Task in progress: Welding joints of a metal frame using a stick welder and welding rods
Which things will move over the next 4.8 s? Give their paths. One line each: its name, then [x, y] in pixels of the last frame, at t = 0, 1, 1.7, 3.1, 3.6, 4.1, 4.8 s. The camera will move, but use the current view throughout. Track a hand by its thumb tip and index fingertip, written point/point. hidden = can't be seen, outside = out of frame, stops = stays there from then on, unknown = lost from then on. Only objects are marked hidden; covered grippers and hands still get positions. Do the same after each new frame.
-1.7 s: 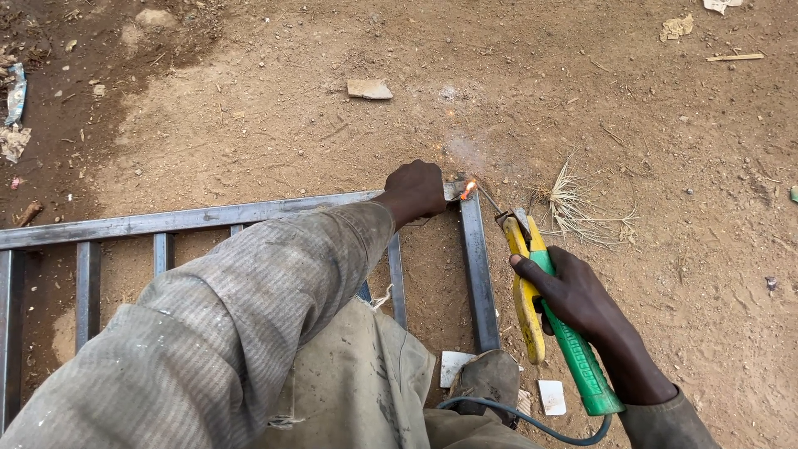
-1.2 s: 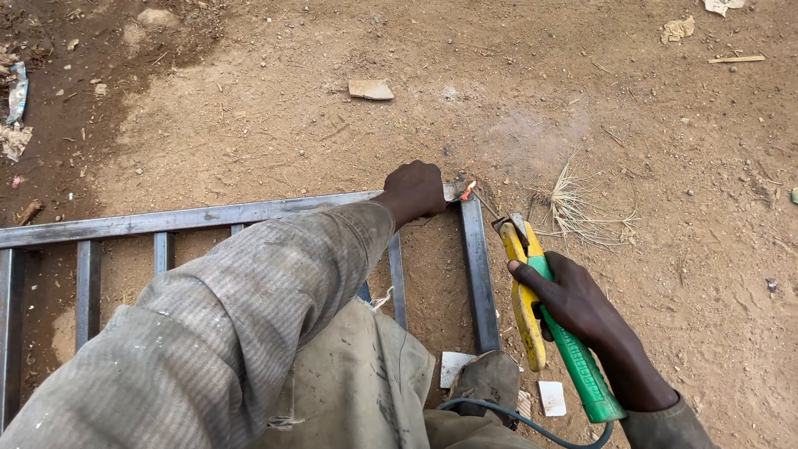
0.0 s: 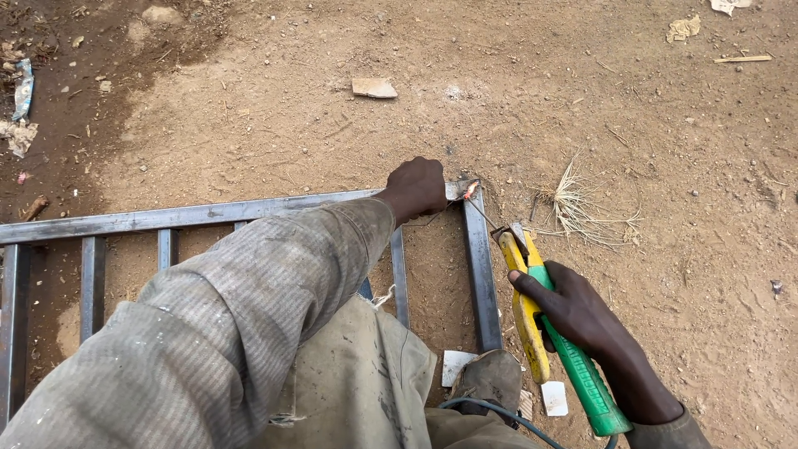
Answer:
yellow and green electrode holder with electrode: [544, 303] [545, 311] [552, 346] [539, 370] [538, 377] [531, 378] [538, 377]
thin dark filler rod: hidden [413, 190] hidden hidden hidden [417, 198] [403, 208]
left hand: [434, 199]/[431, 192] [455, 192]/[442, 197] [405, 211]/[402, 219] [409, 235]/[399, 241] [420, 250]/[413, 247] [414, 202]/[410, 204] [431, 189]/[432, 190]
right hand: [523, 274]/[537, 292] [523, 280]/[537, 297] [526, 311]/[548, 341] [518, 333]/[532, 354] [510, 340]/[524, 363] [501, 342]/[518, 367] [519, 343]/[531, 362]

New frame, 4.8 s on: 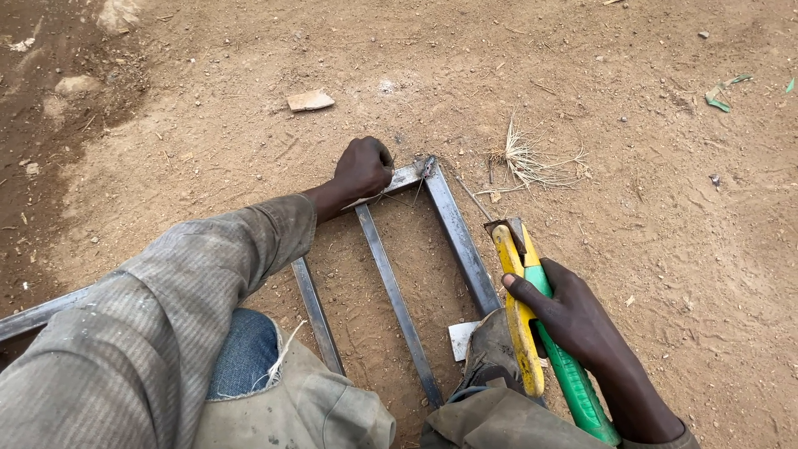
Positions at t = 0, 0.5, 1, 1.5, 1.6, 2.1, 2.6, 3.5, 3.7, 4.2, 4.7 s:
yellow and green electrode holder with electrode: [536, 303] [530, 290] [507, 243] [503, 241] [508, 244] [495, 236] [502, 243] [501, 246] [502, 247] [501, 260] [501, 261]
thin dark filler rod: [370, 200] [394, 183] [407, 171] [409, 173] [408, 174] [409, 172] [407, 175] [408, 173] [408, 174] [408, 178] [412, 179]
left hand: [391, 175]/[392, 175] [388, 162]/[390, 161] [403, 137]/[403, 132] [407, 140]/[408, 134] [406, 139]/[408, 132] [409, 139]/[411, 134] [406, 141]/[407, 135] [408, 137]/[410, 133] [408, 141]/[410, 134] [404, 149]/[405, 145] [405, 154]/[410, 154]
right hand: [509, 277]/[527, 294] [504, 266]/[520, 282] [483, 217]/[500, 232] [481, 213]/[498, 229] [483, 213]/[501, 230] [472, 207]/[490, 221] [481, 214]/[499, 230] [480, 222]/[495, 236] [479, 221]/[495, 236] [480, 234]/[497, 247] [478, 236]/[496, 251]

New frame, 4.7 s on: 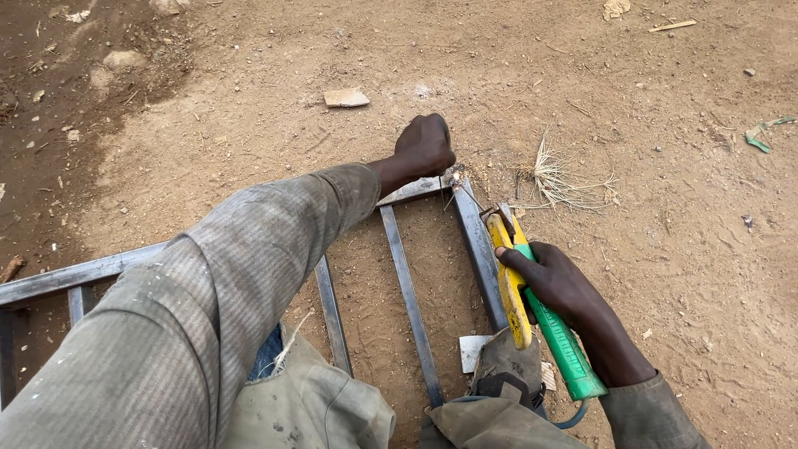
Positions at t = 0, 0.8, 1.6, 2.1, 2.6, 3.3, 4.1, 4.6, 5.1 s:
yellow and green electrode holder with electrode: [525, 279] [517, 277] [515, 274] [522, 275] [535, 282] [534, 271] stops
thin dark filler rod: [440, 187] [438, 189] [441, 189] [437, 194] [419, 184] [425, 186] [440, 187] stops
right hand: [506, 252]/[520, 269] [500, 249]/[514, 264] [500, 244]/[514, 261] [502, 245]/[517, 264] [514, 253]/[530, 272] [514, 243]/[529, 262] [510, 232]/[526, 253] [511, 242]/[527, 260] [502, 242]/[518, 262]

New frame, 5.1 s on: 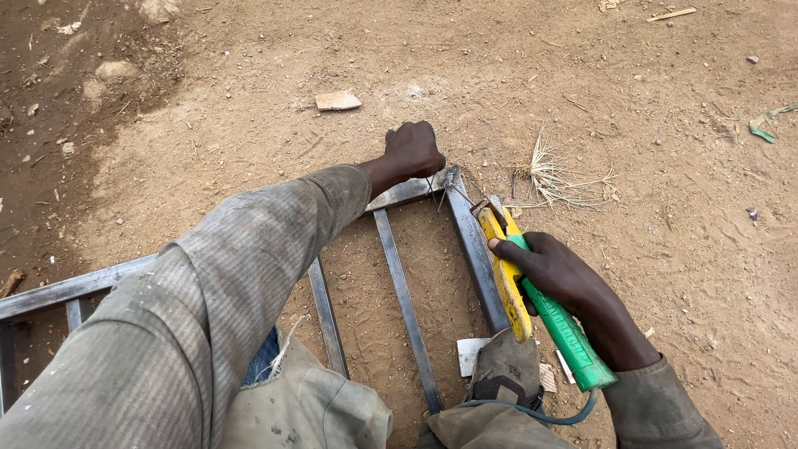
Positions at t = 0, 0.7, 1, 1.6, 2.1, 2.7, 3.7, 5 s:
right hand: [491, 248]/[509, 266] [493, 244]/[511, 264] [487, 241]/[508, 263] [505, 239]/[520, 258] [495, 239]/[515, 257] stops

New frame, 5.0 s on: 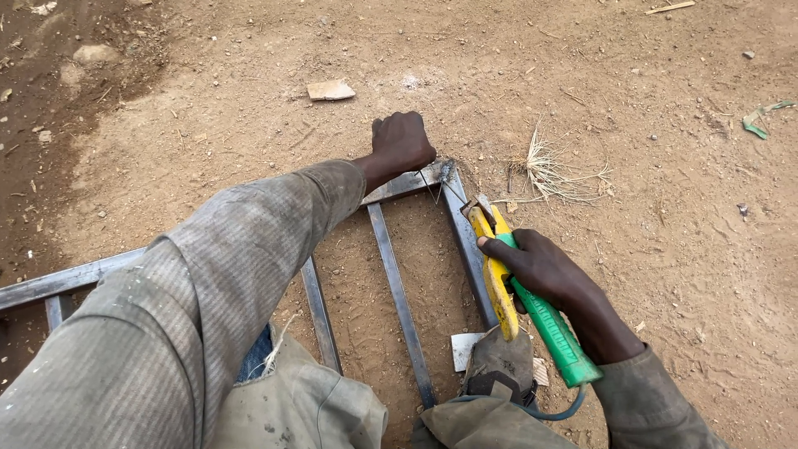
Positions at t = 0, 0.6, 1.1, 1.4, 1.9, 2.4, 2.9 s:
left hand: [420, 151]/[415, 146] [420, 153]/[414, 146] [419, 153]/[414, 147] [420, 154]/[414, 147] [422, 155]/[415, 147] [412, 166]/[408, 162] [422, 185]/[416, 182]

